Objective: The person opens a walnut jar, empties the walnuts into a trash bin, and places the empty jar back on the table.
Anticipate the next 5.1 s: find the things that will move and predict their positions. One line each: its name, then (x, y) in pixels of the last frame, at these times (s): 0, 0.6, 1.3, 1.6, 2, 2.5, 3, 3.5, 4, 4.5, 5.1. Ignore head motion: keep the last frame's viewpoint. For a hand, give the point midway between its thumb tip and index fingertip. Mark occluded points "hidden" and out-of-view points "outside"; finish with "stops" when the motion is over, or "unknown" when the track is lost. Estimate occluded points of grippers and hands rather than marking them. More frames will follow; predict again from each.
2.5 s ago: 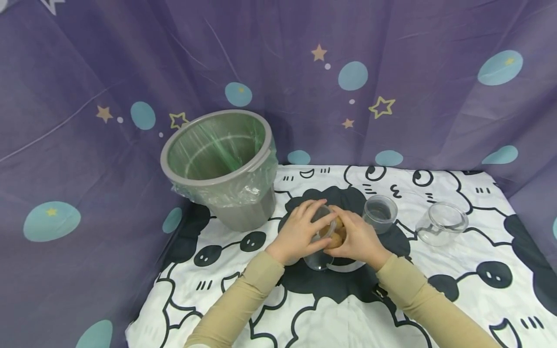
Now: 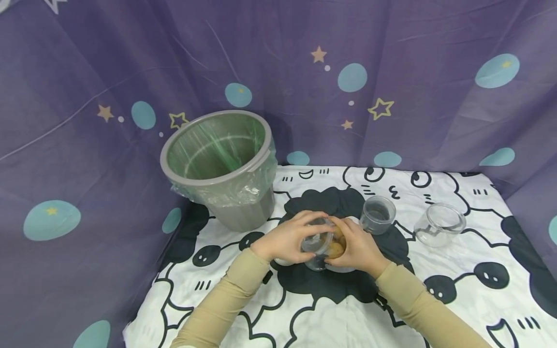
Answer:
left hand: (318, 242) (319, 238) (317, 223) (316, 218) (323, 223) (320, 238) (318, 239) (319, 236) (318, 231) (324, 234) (319, 246)

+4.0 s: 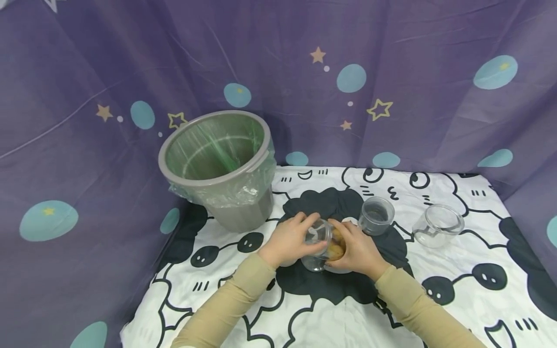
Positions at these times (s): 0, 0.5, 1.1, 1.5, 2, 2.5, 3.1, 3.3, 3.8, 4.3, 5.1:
left hand: (316, 231) (323, 234) (317, 247) (318, 244) (318, 235) (318, 247) (315, 248) (315, 247) (317, 243) (318, 241) (313, 232)

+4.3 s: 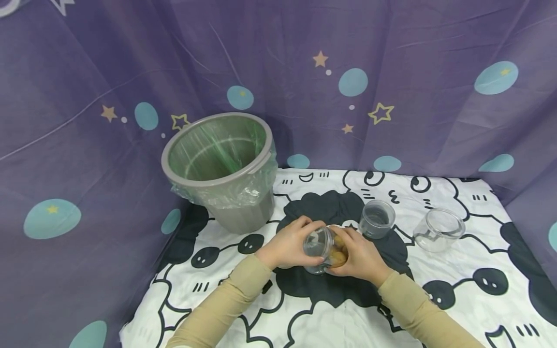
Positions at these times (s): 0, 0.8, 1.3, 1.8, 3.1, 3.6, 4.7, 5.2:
clear plastic jar: (336, 250) (338, 244) (348, 241) (364, 237) (395, 238) (410, 235) (417, 237) (418, 238)
clear plastic jar lid: (316, 244) (310, 239) (313, 245) (321, 248) (363, 256) (365, 260) (358, 260) (358, 264)
bunch of walnuts: (339, 253) (342, 249) (353, 247) (367, 242) (395, 243) (411, 241) (418, 243) (419, 245)
left hand: (319, 243) (314, 234) (315, 239) (321, 245) (362, 259) (365, 260) (355, 259) (354, 265)
right hand: (323, 250) (329, 245) (342, 240) (358, 239) (387, 238) (402, 234) (411, 234) (412, 236)

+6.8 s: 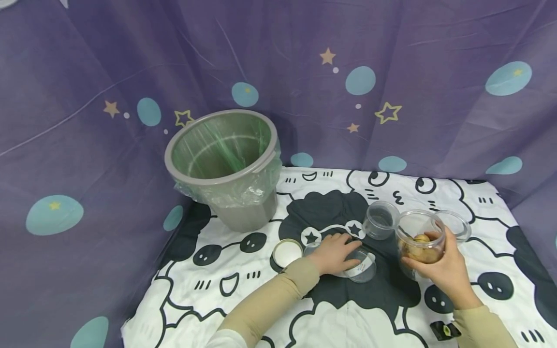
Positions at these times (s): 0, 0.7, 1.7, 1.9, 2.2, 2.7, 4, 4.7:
clear plastic jar: (420, 243) (419, 243) (418, 243) (419, 243) (418, 243) (412, 242) (373, 195) (330, 151)
bunch of walnuts: (420, 249) (420, 250) (420, 249) (420, 248) (420, 249) (414, 248) (378, 201) (339, 156)
left hand: (354, 252) (331, 230) (257, 182) (249, 177) (244, 175) (241, 169) unknown
right hand: (414, 239) (414, 240) (412, 240) (412, 240) (412, 240) (405, 240) (367, 195) (324, 151)

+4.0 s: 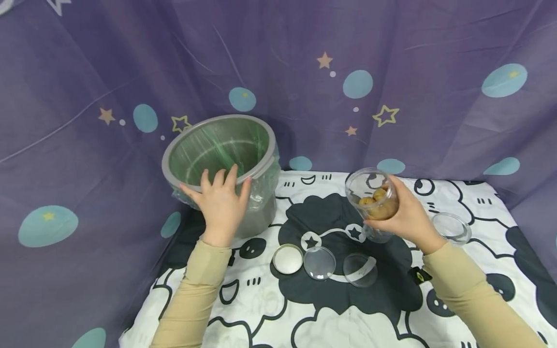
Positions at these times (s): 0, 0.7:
clear plastic jar: (372, 198) (329, 154)
bunch of walnuts: (378, 204) (338, 159)
right hand: (367, 198) (323, 155)

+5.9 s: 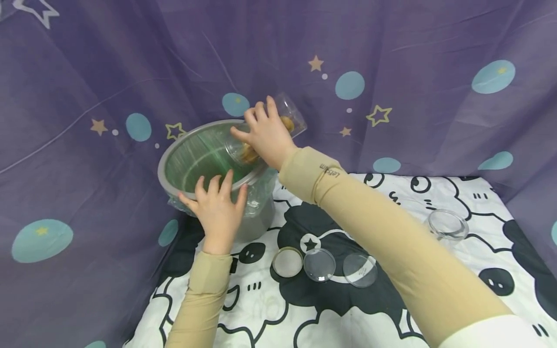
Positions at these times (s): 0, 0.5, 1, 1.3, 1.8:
right hand: (240, 138) (235, 141) (235, 143) (235, 144) (230, 150)

